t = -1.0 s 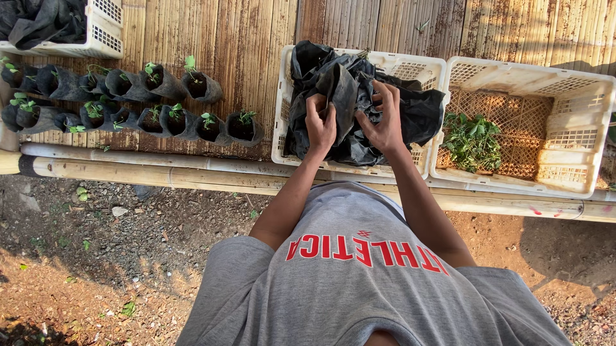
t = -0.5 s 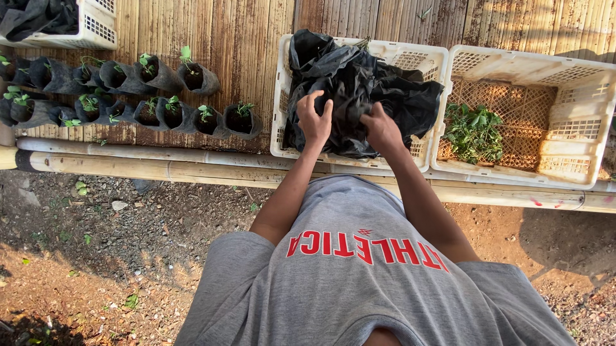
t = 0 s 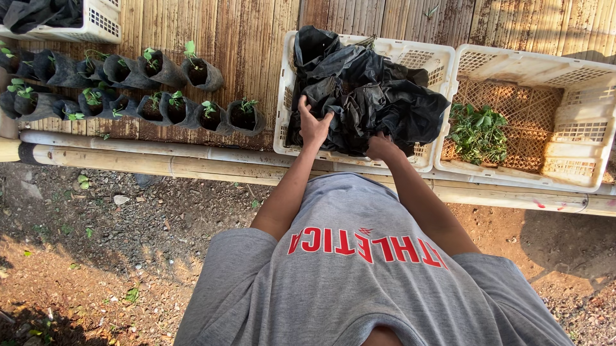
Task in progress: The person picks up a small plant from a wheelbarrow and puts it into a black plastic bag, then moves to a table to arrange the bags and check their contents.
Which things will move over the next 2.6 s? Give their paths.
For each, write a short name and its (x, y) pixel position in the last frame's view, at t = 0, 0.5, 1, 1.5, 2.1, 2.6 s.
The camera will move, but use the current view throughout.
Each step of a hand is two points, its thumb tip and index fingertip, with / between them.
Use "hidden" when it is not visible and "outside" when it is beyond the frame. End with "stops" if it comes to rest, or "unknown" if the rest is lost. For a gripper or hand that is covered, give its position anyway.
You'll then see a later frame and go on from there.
black plastic planting bag: hidden hidden (365, 112) (378, 109) (395, 108) (395, 108)
crumpled black plastic bag: hidden (360, 124) (347, 127) (348, 134) (355, 131) (366, 119)
left hand: (331, 112)/(304, 95) (357, 130)/(346, 101) (354, 139)/(347, 135) (341, 141)/(332, 140) (325, 125)/(312, 115) (363, 150)/(363, 131)
right hand: (370, 153)/(370, 146) (382, 144)/(384, 142) (366, 117)/(370, 99) (392, 107)/(388, 105) (357, 150)/(358, 143) (383, 128)/(380, 124)

